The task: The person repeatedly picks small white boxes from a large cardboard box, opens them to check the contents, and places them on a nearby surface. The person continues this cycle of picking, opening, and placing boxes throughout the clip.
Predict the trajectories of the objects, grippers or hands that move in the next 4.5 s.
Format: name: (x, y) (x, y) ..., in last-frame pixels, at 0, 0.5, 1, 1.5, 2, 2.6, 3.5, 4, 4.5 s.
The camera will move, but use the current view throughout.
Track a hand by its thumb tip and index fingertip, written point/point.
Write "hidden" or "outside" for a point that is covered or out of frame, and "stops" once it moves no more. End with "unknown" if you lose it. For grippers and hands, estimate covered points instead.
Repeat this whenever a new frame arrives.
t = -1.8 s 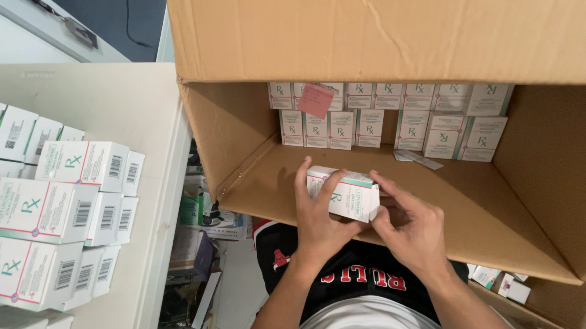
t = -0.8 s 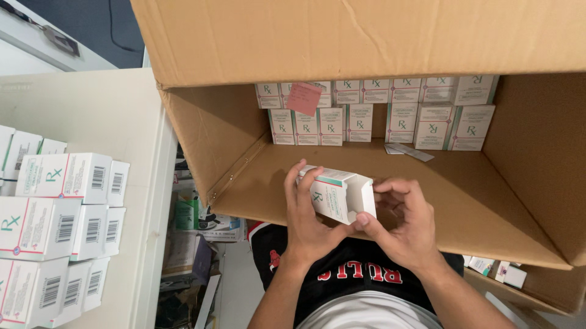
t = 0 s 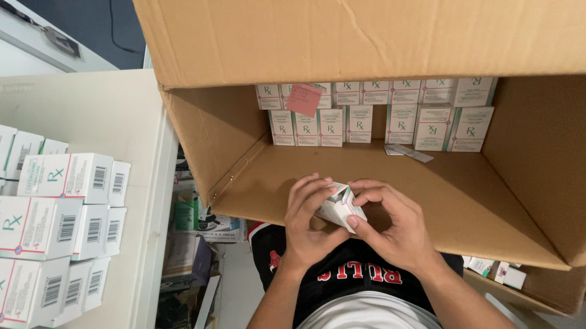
white Rx medicine box: (339, 207) (336, 205) (340, 205) (340, 205) (342, 204) (341, 186) (8, 135) (42, 157) (55, 167)
left hand: (351, 224)/(334, 189) (350, 223)/(329, 184) (355, 225)/(336, 189) (355, 226)/(336, 190) (356, 224)/(337, 188) (356, 219)/(322, 170) (114, 137)/(29, 120) (84, 138)/(26, 146) (272, 144)/(252, 133)
right hand: (351, 218)/(359, 203) (357, 211)/(360, 201) (352, 216)/(363, 206) (357, 214)/(366, 204) (351, 215)/(361, 203) (359, 201)/(360, 184) (322, 223)/(324, 183) (320, 229)/(319, 189) (336, 208)/(336, 181)

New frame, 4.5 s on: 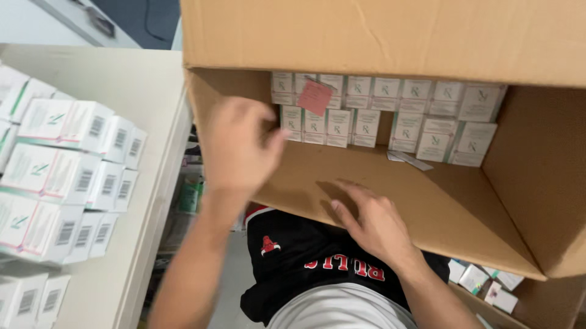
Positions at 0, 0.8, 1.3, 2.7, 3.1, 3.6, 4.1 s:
white Rx medicine box: (437, 139) (427, 142) (392, 151) (363, 174) (352, 168) (350, 183) (353, 186)
left hand: (280, 137)/(263, 125) (426, 152)/(432, 117) (391, 153)/(387, 130) (349, 192)/(340, 156) (371, 211)/(328, 151) (366, 206)/(343, 158) (364, 207)/(347, 166)
right hand: (334, 201)/(337, 176) (384, 211)/(390, 207) (379, 206)/(380, 186) (392, 187)/(399, 161) (380, 195)/(391, 174) (379, 205)/(384, 177) (385, 204)/(390, 166)

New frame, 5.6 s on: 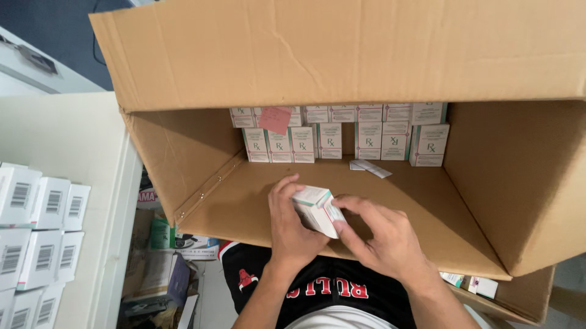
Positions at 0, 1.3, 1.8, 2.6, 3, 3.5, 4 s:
white Rx medicine box: (319, 210) (315, 205) (318, 200) (147, 209) outside hidden hidden
left hand: (336, 219)/(299, 185) (333, 225)/(301, 182) (334, 220)/(305, 178) (210, 243)/(140, 244) (6, 280)/outside (345, 178)/(352, 165) (417, 118)/(419, 103)
right hand: (335, 227)/(337, 202) (338, 229)/(333, 204) (332, 225)/(335, 199) (327, 228)/(331, 198) (324, 229)/(327, 202) (362, 236)/(378, 230) (416, 235)/(421, 219)

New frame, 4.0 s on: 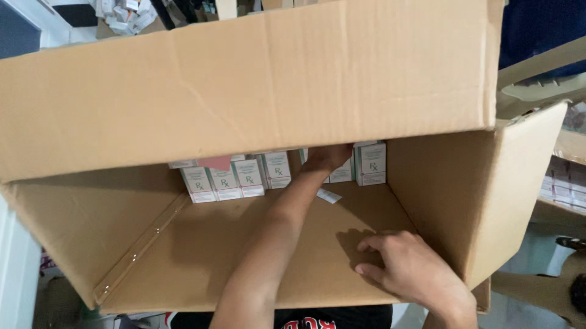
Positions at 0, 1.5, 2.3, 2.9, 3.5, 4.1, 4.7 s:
white Rx medicine box: hidden (257, 241) (259, 259) (263, 269) (275, 260) (279, 270) (254, 274)
left hand: (353, 135)/(353, 120) (264, 248)/(234, 211) (286, 284)/(259, 211) (298, 280)/(271, 228) (297, 266)/(269, 234) (299, 275)/(270, 237) (286, 272)/(255, 232)
right hand: (355, 266)/(360, 245) (296, 257)/(305, 225) (304, 263)/(300, 256) (290, 276)/(296, 260) (308, 264)/(314, 245) (310, 264)/(323, 252) (280, 306)/(270, 281)

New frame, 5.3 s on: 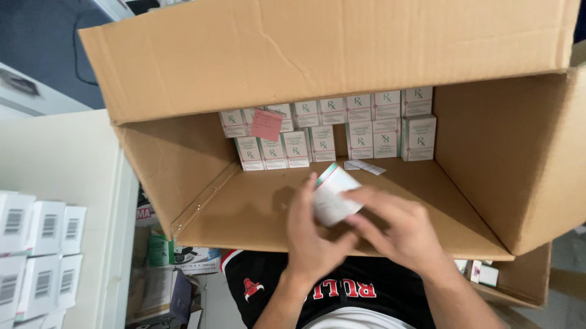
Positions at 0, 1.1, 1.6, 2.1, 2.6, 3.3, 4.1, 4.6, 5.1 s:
white Rx medicine box: (335, 194) (159, 203) outside hidden hidden hidden hidden hidden hidden
white Rx medicine box: (418, 138) (418, 138) (418, 138) (418, 138) (421, 141) (316, 190) (315, 192) (324, 196) (319, 196)
left hand: (355, 228)/(315, 179) (201, 231)/(151, 219) (14, 246)/outside (367, 165)/(364, 155) (414, 146)/(414, 128) (319, 205)/(305, 179) (315, 206)/(317, 178) (312, 213)/(315, 180) (320, 214)/(314, 180)
right hand: (354, 221)/(351, 192) (344, 239)/(333, 193) (336, 241)/(326, 197) (378, 213)/(378, 205) (394, 211)/(390, 197) (335, 213)/(344, 160) (348, 204)/(348, 170) (365, 200)/(353, 172) (343, 210)/(346, 188)

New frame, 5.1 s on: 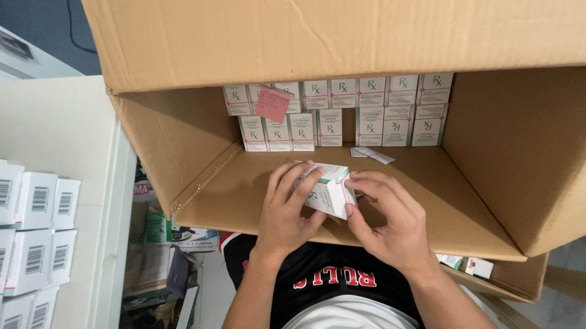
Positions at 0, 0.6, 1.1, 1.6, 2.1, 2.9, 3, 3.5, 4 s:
white Rx medicine box: (325, 189) (328, 191) (323, 189) (327, 186) (361, 206) outside outside outside hidden
left hand: (323, 207)/(320, 171) (324, 208)/(318, 172) (328, 205)/(317, 172) (331, 202)/(323, 173) (340, 243)/(353, 227) (22, 168)/outside (18, 168)/outside (258, 147)/(249, 123) (309, 124)/(308, 116)
right hand: (350, 205)/(354, 182) (353, 202)/(358, 183) (353, 198)/(358, 185) (357, 194)/(359, 181) (388, 182)/(380, 162) (335, 203)/(330, 170) (335, 203)/(330, 170) (333, 206)/(337, 176) (329, 210)/(331, 184)

